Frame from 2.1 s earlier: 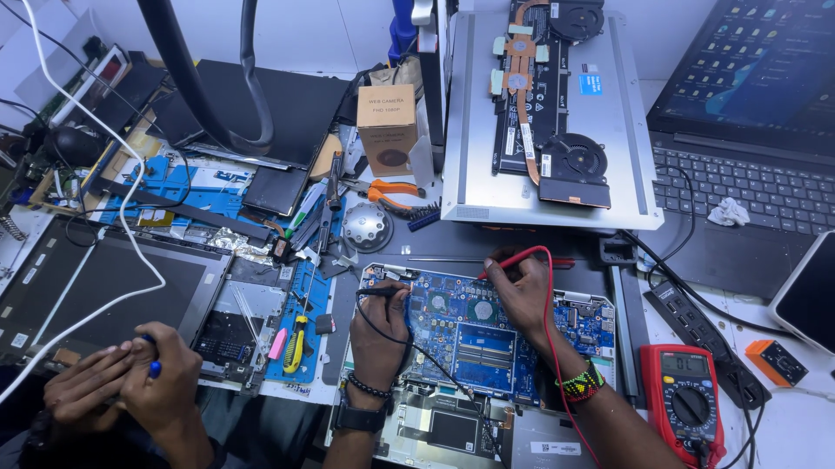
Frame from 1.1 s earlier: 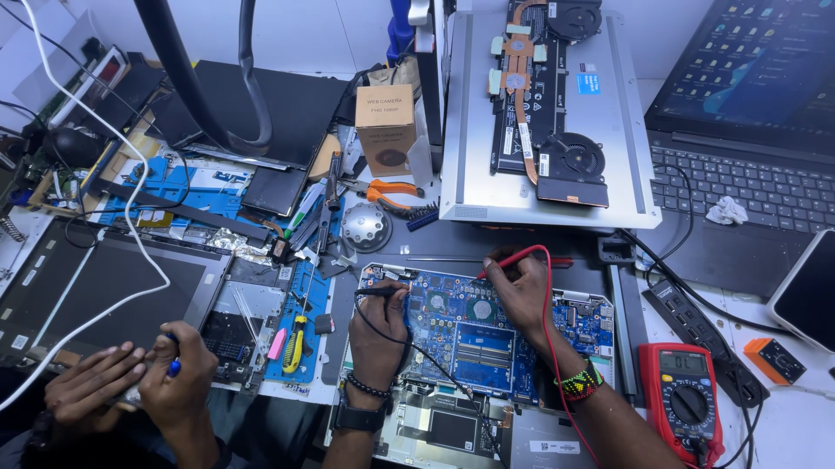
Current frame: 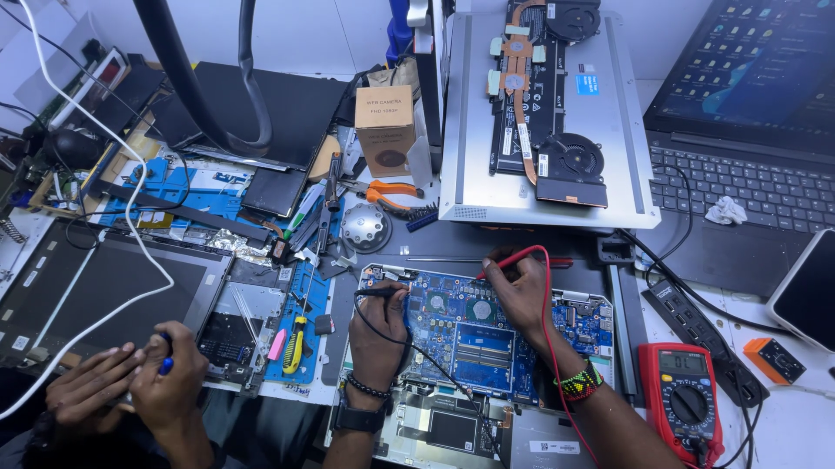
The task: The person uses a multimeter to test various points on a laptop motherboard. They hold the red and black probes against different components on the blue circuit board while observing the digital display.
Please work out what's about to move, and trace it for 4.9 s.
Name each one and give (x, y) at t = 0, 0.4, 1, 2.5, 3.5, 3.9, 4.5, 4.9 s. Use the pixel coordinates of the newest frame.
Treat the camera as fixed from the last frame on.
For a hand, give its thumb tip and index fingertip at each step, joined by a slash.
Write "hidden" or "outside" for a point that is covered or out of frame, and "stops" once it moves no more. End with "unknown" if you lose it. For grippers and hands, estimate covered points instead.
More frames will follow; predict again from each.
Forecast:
red multimeter probe: (506, 263) (506, 263) (505, 263) (506, 259) (571, 303) (575, 304) (569, 307) (529, 290)
right hand: (486, 261)/(486, 263) (485, 261)/(486, 264) (486, 262)/(486, 264) (488, 258)/(487, 259) (568, 308)/(561, 289) (569, 306)/(560, 291) (547, 308)/(553, 298) (513, 294)/(517, 282)

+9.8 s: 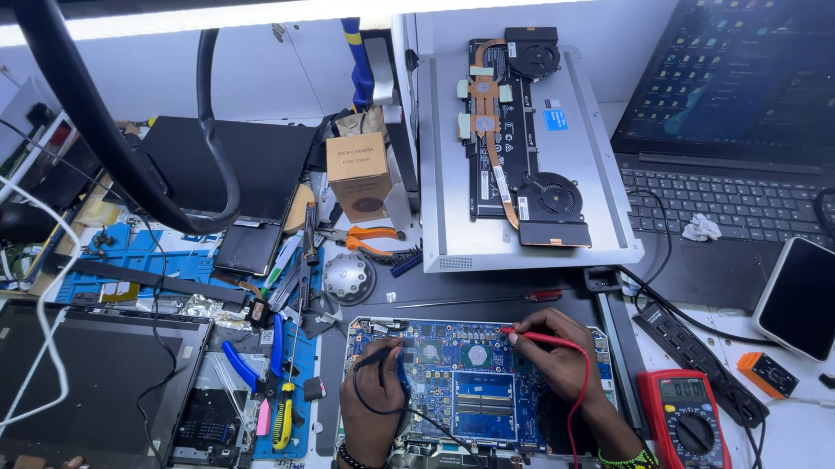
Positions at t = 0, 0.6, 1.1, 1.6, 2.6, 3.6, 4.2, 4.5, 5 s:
red multimeter probe: (530, 335) (526, 334) (529, 334) (528, 334) (527, 335) (525, 337) (526, 335) (537, 336) (604, 364)
right hand: (512, 336)/(518, 335) (510, 335)/(515, 332) (510, 335)/(517, 332) (510, 335)/(516, 333) (508, 336)/(514, 334) (507, 337)/(514, 335) (508, 337)/(514, 334) (519, 336)/(525, 332) (591, 367)/(598, 354)

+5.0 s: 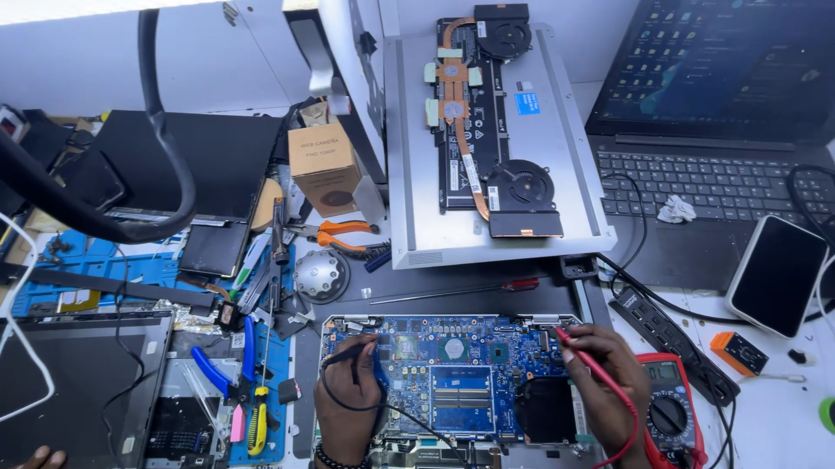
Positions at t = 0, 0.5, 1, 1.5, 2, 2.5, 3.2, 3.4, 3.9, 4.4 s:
red multimeter probe: (578, 352) (564, 359) (552, 358) (552, 355) (551, 355) (552, 356) (552, 357) (552, 356) (553, 358) (561, 370)
right hand: (566, 356)/(572, 342) (554, 357)/(558, 351) (539, 358)/(543, 344) (541, 354)/(546, 343) (541, 356)/(546, 346) (541, 355)/(546, 346) (542, 356)/(546, 347) (542, 357)/(545, 347) (543, 356)/(547, 348) (550, 364)/(555, 364)

